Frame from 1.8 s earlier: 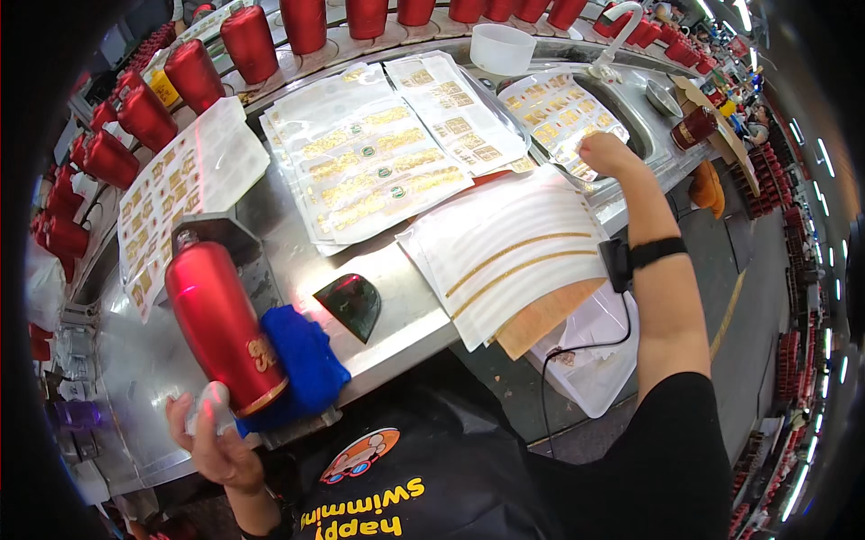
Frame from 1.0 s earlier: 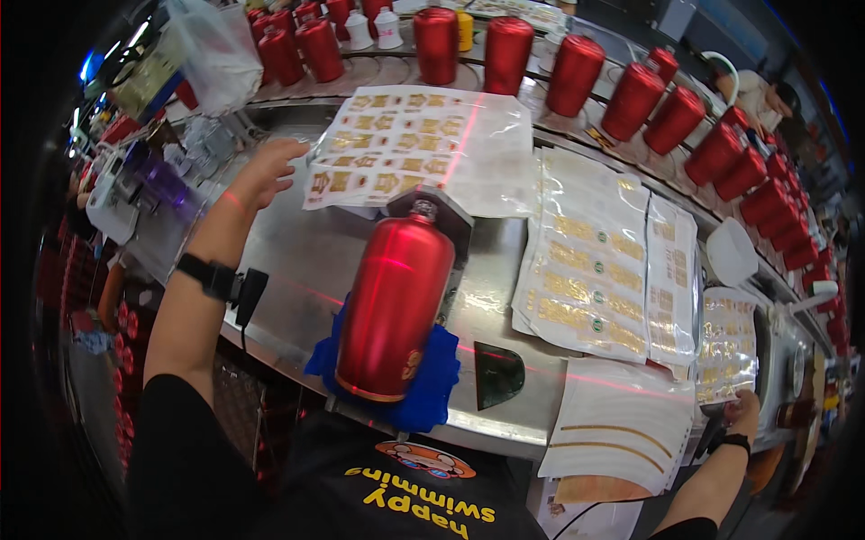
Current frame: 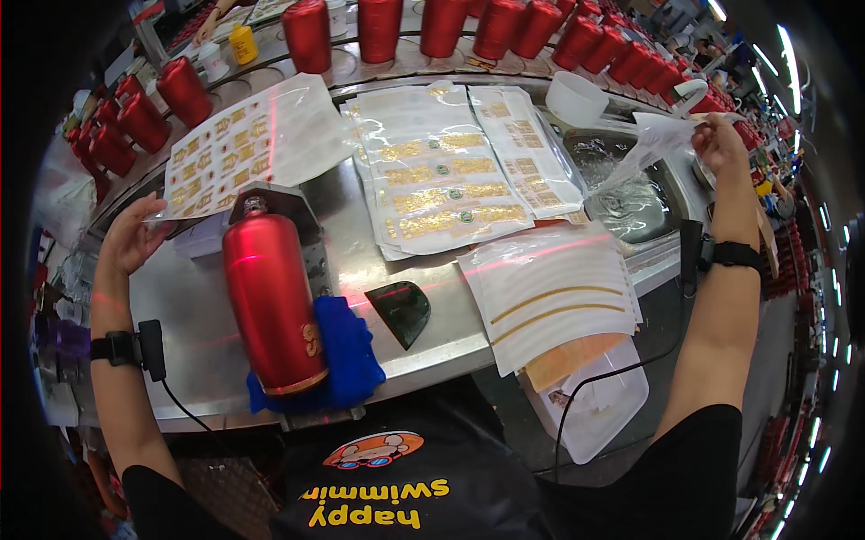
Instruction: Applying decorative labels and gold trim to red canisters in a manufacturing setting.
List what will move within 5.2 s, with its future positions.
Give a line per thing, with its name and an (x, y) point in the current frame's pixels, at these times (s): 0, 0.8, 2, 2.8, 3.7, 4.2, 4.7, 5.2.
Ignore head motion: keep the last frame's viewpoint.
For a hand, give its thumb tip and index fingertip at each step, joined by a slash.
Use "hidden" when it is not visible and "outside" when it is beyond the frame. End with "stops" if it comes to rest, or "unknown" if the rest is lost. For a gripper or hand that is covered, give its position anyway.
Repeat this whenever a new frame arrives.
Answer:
white sheet of gold character decals: (254, 146) (205, 159) (138, 158) (230, 165) (246, 163) (249, 159) stops
white sheet of gold character decals: (646, 146) outside (173, 182) hidden hidden hidden hidden hidden
left hand: (156, 203)/(160, 196) (121, 167)/(133, 136) unknown
right hand: (698, 109)/(703, 116) outside (166, 206)/(191, 111) (350, 128)/(363, 142) (387, 98)/(390, 95) (363, 126)/(359, 125) (419, 308)/(408, 264) (410, 308)/(412, 274)

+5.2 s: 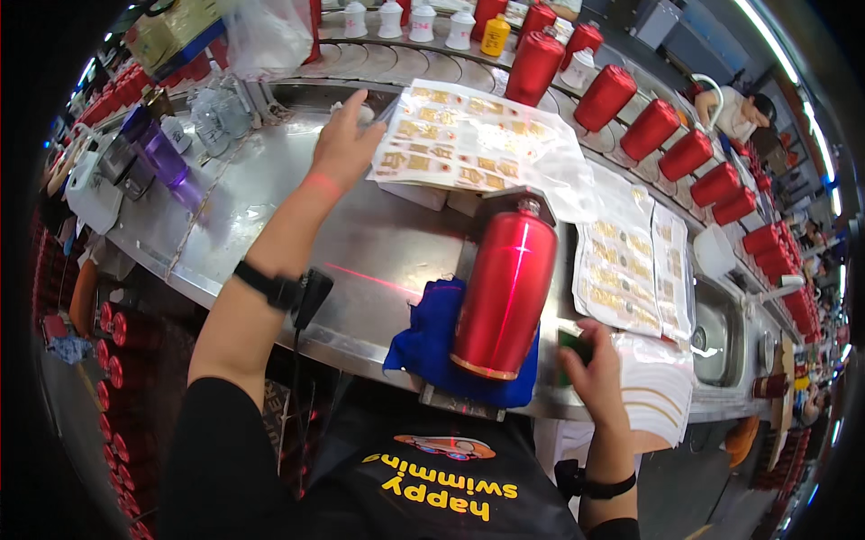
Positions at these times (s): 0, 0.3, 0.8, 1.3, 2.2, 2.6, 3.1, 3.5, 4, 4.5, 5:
red canister with gold base trim: (504, 292) (508, 293) (514, 287) (509, 290) (511, 307) (517, 311) (511, 300) (507, 296) (509, 299) (509, 295) (504, 300)
dark green squeegee: (573, 352) (560, 338) (624, 371) hidden hidden hidden hidden (576, 280) (580, 279) (577, 278) (538, 249)
small gold seal decal: hidden hidden hidden hidden (691, 278) (537, 330) (535, 298) (529, 289) stops
left hand: (378, 126)/(360, 95) (481, 379)/(477, 281) (481, 367)/(502, 333) (477, 401)/(495, 387) (490, 389)/(486, 301) (499, 395)/(492, 294) (520, 290)/(491, 230) (518, 270)/(491, 218) (525, 256)/(499, 218) (523, 272)/(495, 220) (508, 262)/(483, 218)
right hand: (563, 354)/(580, 329) (554, 325)/(563, 301) (627, 352)/(635, 337) (710, 306)/(699, 287) (691, 272)/(696, 272) (548, 315)/(557, 303) (549, 280)/(570, 267) (539, 273)/(561, 269) (547, 268)/(562, 270) (544, 271)/(563, 263) (529, 248)/(538, 229)

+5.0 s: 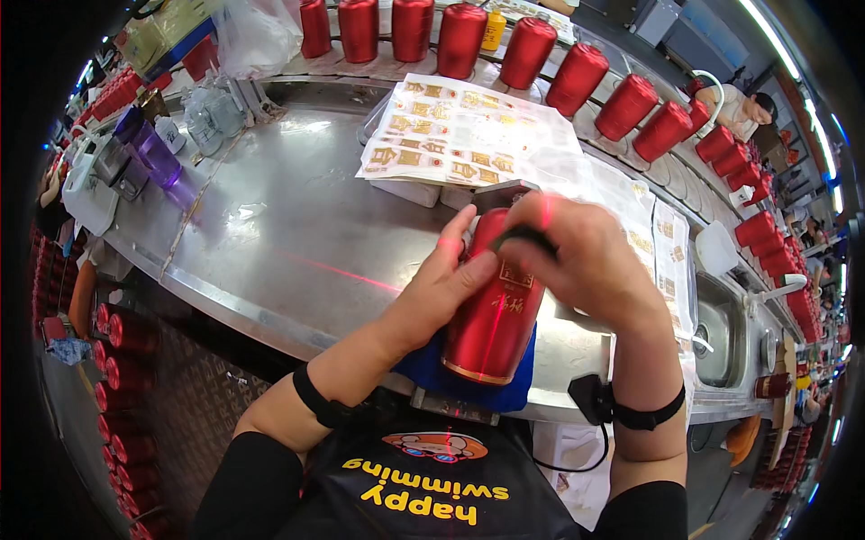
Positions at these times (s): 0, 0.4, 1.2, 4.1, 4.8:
red canister: hidden hidden hidden (647, 247) (496, 289)
dark green squeegee: (524, 242) (599, 273) (497, 328) (743, 276) (562, 266)
left hand: (494, 256)/(470, 212) (527, 285)/(537, 224) (445, 349)/(426, 272) (229, 406)/(192, 348) (479, 372)/(481, 273)
right hand: (516, 241)/(525, 220) (589, 262)/(604, 249) (508, 346)/(505, 337) (752, 201)/(741, 175) (563, 208)/(538, 218)

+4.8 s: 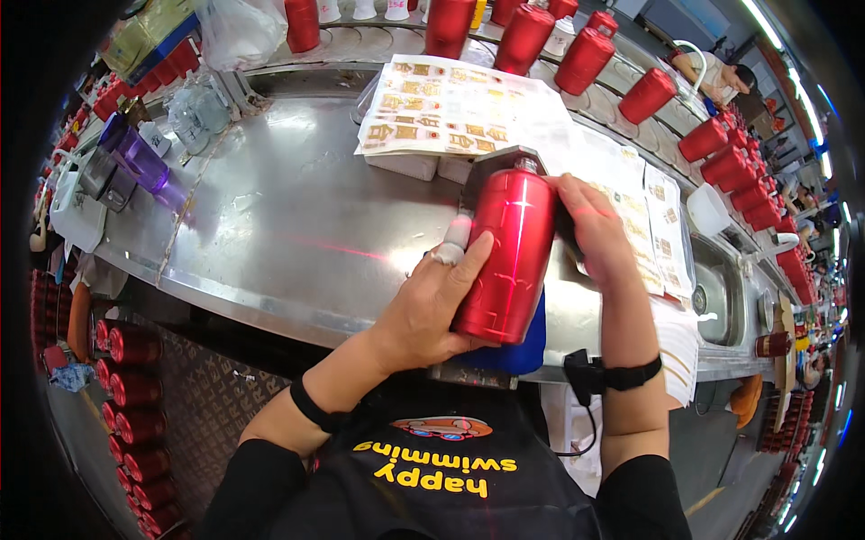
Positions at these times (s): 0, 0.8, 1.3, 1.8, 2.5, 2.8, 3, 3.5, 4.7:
red canister: (506, 254) (515, 242) (508, 278) (508, 278) (499, 263) (506, 260) stops
dark green squeegee: (566, 229) hidden hidden (664, 187) (687, 217) (695, 230) (659, 232) (577, 212) (574, 206)
large gold character decal: hidden (560, 131) (572, 129) (614, 169) (644, 191) (629, 219) (586, 248) (526, 247) (524, 243)
left hand: (495, 338)/(493, 236) (505, 333)/(535, 310) (517, 215)/(507, 178) (598, 202)/(606, 177) (491, 348)/(453, 246) (500, 344)/(478, 243) (499, 345)/(474, 239) (518, 261)/(475, 196) (518, 256)/(477, 195)
right hand: (564, 174)/(539, 184) (565, 119)/(575, 120) (582, 119)/(590, 125) (624, 186)/(636, 169) (652, 191)/(657, 193) (661, 219)/(667, 216) (618, 229)/(627, 223) (543, 207)/(553, 207) (539, 199)/(548, 201)

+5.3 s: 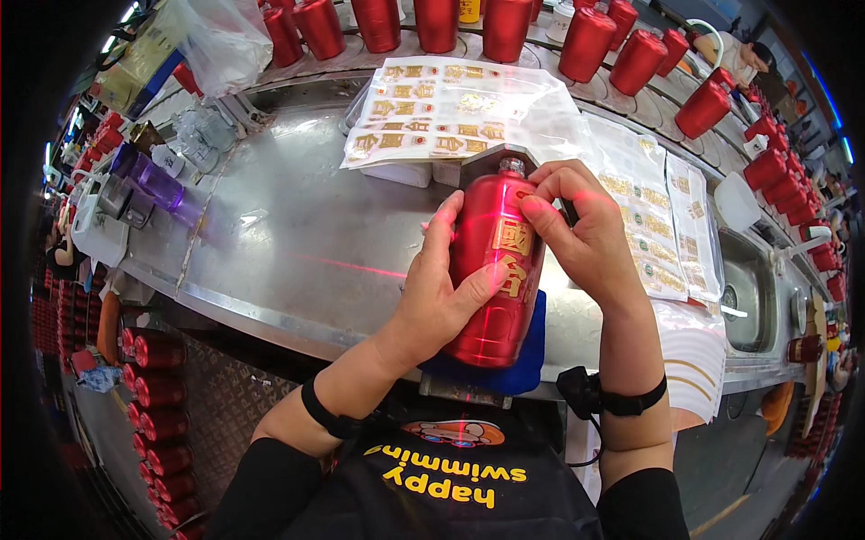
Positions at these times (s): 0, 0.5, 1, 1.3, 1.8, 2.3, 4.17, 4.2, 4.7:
dark green squeegee: (568, 211) hidden hidden hidden (549, 278) hidden (540, 218) (543, 200) (584, 307)
left hand: (502, 266)/(465, 199) (496, 263)/(463, 202) (490, 238)/(464, 183) (508, 219)/(488, 172) (506, 189)/(497, 179) (510, 193)/(496, 178) (466, 208)/(464, 165) (465, 211)/(462, 167) (501, 328)/(526, 266)
right hand: (529, 201)/(539, 201) (521, 277)/(550, 207) (524, 281)/(550, 206) (519, 284)/(549, 209) (517, 285)/(549, 211) unknown

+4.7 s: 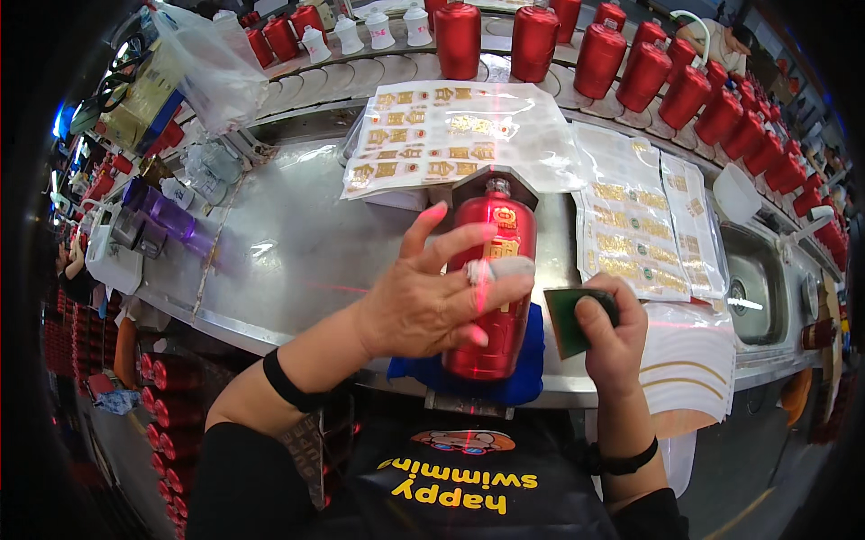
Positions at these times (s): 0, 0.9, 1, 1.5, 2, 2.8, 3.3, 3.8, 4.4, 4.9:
dark green squeegee: (577, 317) (547, 281) (593, 243) hidden hidden hidden hidden (684, 323) (599, 349) (585, 340)
gold band decal with green emblem: hidden hidden hidden (629, 190) (636, 181) (630, 168) (645, 288) (601, 339) (501, 334) (496, 327)
left hand: (495, 342)/(517, 282) (510, 263)/(529, 219) (492, 253)/(505, 204) (495, 280)/(501, 232) (497, 355)/(531, 303) (501, 318)/(523, 279) (498, 369)/(528, 337) (451, 356)/(466, 301) (452, 331)/(439, 327) (451, 319)/(433, 320)
right hand: (577, 301)/(577, 295) (539, 281)/(546, 264) (596, 261)/(586, 239) (656, 167)/(661, 159) (657, 165)/(661, 156) (650, 149)/(667, 151) (687, 266)/(704, 281) (635, 319)/(661, 328) (564, 337)/(581, 348) (550, 331)/(566, 342)

